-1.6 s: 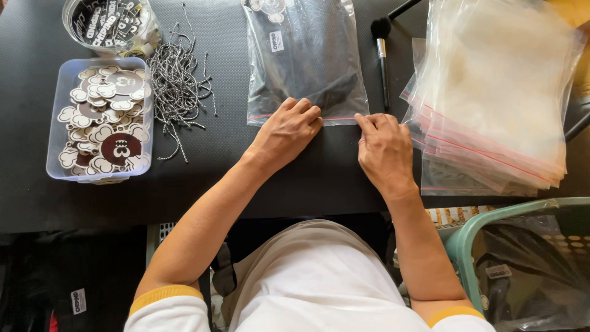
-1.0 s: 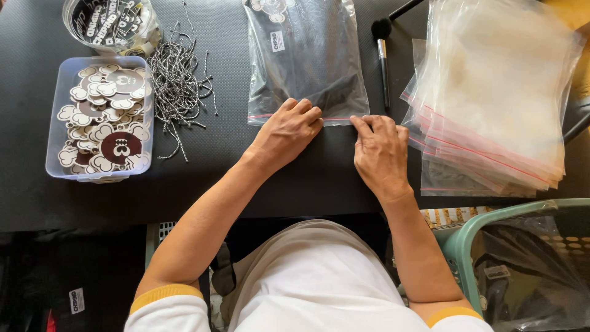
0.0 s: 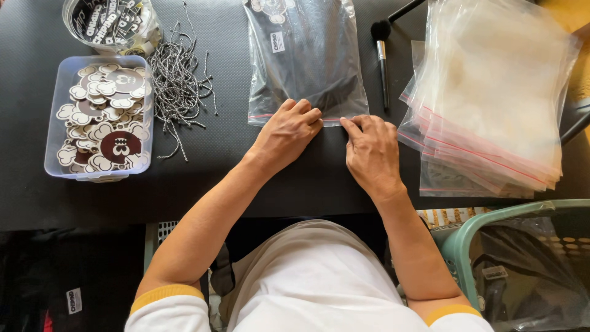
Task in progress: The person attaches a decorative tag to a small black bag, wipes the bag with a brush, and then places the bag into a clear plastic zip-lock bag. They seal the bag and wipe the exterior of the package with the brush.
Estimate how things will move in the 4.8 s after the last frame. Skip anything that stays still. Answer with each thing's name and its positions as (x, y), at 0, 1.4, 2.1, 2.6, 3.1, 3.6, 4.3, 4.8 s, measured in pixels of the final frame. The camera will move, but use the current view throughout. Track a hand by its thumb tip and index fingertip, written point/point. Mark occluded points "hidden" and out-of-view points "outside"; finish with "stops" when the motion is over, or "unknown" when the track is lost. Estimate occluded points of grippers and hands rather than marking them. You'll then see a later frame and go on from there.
left hand: (315, 121)/(314, 127) (314, 119)/(314, 124) (313, 122)/(315, 126) (315, 121)/(315, 125) (301, 120)/(301, 124) (295, 114)/(297, 123) (294, 116)/(294, 125) (271, 118)/(276, 118)
right hand: (353, 136)/(344, 123) (346, 134)/(340, 121) (369, 130)/(367, 120) (343, 137)/(334, 122) (338, 133)/(327, 118) (335, 136)/(326, 123) (324, 138)/(312, 121) (319, 136)/(306, 121)

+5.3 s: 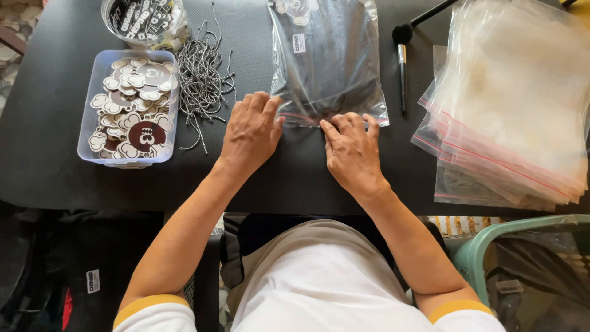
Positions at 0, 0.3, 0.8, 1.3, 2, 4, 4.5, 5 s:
clear zip-lock bag containing black pouch with tag: (327, 55) (328, 54) (326, 68) (329, 80) (372, 81) (301, 116) stops
left hand: (282, 118)/(278, 103) (280, 114)/(278, 95) (297, 143)/(298, 124) (334, 170)/(326, 170) (276, 69)/(265, 56) unknown
right hand: (329, 134)/(323, 122) (325, 143)/(333, 124) (339, 143)/(326, 141) (368, 134)/(363, 140) (427, 123)/(442, 126) (339, 49)/(339, 46) (339, 47)/(338, 44) (352, 26)/(354, 12)

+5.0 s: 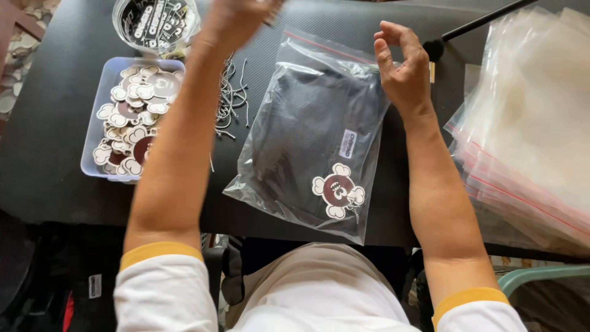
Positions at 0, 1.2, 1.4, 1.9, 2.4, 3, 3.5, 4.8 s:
clear zip-lock bag containing black pouch with tag: (313, 136) (321, 142) (322, 142) (323, 140) (323, 141) (322, 141) (316, 143) (316, 149)
black CHIPIND logo sticker: hidden (402, 40) (404, 40) (397, 42) (376, 59) (355, 112) (352, 116) (347, 122)
right hand: (378, 43)/(381, 26) (422, 31)/(430, 31) (424, 30)/(431, 31) (414, 34)/(422, 33) (394, 44)/(396, 42) (405, 34)/(389, 54) (391, 56)/(390, 46) (386, 54)/(381, 60)

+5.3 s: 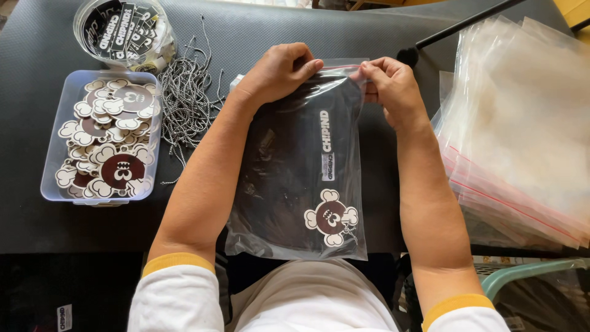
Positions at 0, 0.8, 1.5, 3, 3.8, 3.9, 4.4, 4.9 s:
clear zip-lock bag containing black pouch with tag: (298, 159) (298, 159) (299, 159) (299, 164) (297, 165) (297, 164) (299, 154) (307, 140)
black CHIPIND logo sticker: (325, 131) (326, 132) (327, 132) (330, 137) (330, 138) (329, 136) (329, 125) (333, 112)
left hand: (319, 65)/(311, 74) (319, 65)/(315, 72) (320, 66)/(316, 72) (325, 72)/(318, 75) (323, 73)/(315, 76) (322, 72)/(314, 75) (288, 59)/(280, 62) (273, 50)/(269, 51)
right hand: (364, 64)/(362, 71) (372, 57)/(363, 65) (361, 65)/(358, 70) (348, 71)/(353, 49) (353, 71)/(351, 47) (351, 70)/(350, 50) (360, 60)/(362, 45) (367, 48)/(376, 35)

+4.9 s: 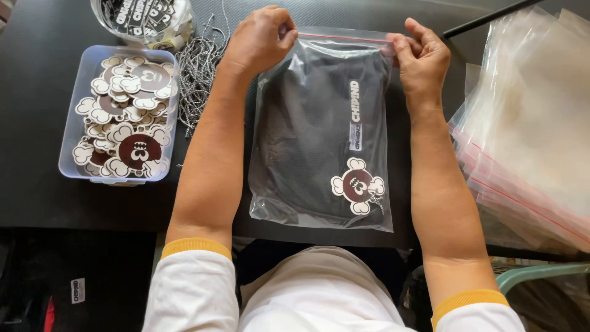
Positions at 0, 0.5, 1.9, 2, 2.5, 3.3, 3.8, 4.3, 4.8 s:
black makeup brush with silver band: hidden hidden (329, 80) (299, 128) (379, 115) (405, 163) (342, 154) (315, 121) (398, 91)
left hand: (296, 33)/(292, 34) (285, 23)/(284, 13) (269, 24)/(267, 13) (269, 23)/(267, 13) (272, 23)/(269, 12) (268, 25)/(252, 33) (268, 26)/(254, 31) (269, 21)/(269, 14) (270, 18)/(268, 12)
right hand: (395, 36)/(406, 22) (405, 33)/(417, 19) (344, 98)/(338, 77) (329, 137)/(317, 121) (406, 132)/(401, 127) (434, 193)/(427, 172) (377, 180)/(373, 161) (357, 122)/(351, 109) (436, 96)/(432, 90)

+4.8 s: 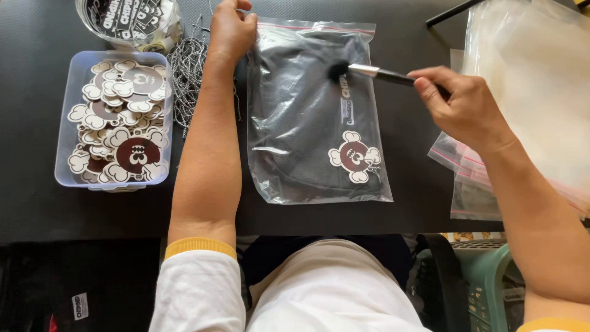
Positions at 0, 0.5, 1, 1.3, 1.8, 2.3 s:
clear zip-lock bag containing black pouch with tag: (315, 111) (315, 111) (314, 114) (314, 114) (369, 106) (355, 111)
black makeup brush with silver band: (387, 76) (407, 140) (394, 97) (388, 57) (516, 26) (334, 23)
black CHIPIND logo sticker: (345, 87) (345, 87) (345, 87) (340, 82) (387, 53) hidden
left hand: (255, 15)/(252, 9) (254, 16)/(253, 10) (252, 16)/(253, 7) (253, 14)/(254, 5) (259, 4)/outside outside/(283, 18)
right hand: (425, 78)/(420, 73) (451, 149)/(435, 143) (382, 99)/(394, 126) (365, 98)/(395, 106) (432, 67)/(459, 83) (320, 72)/(352, 80)

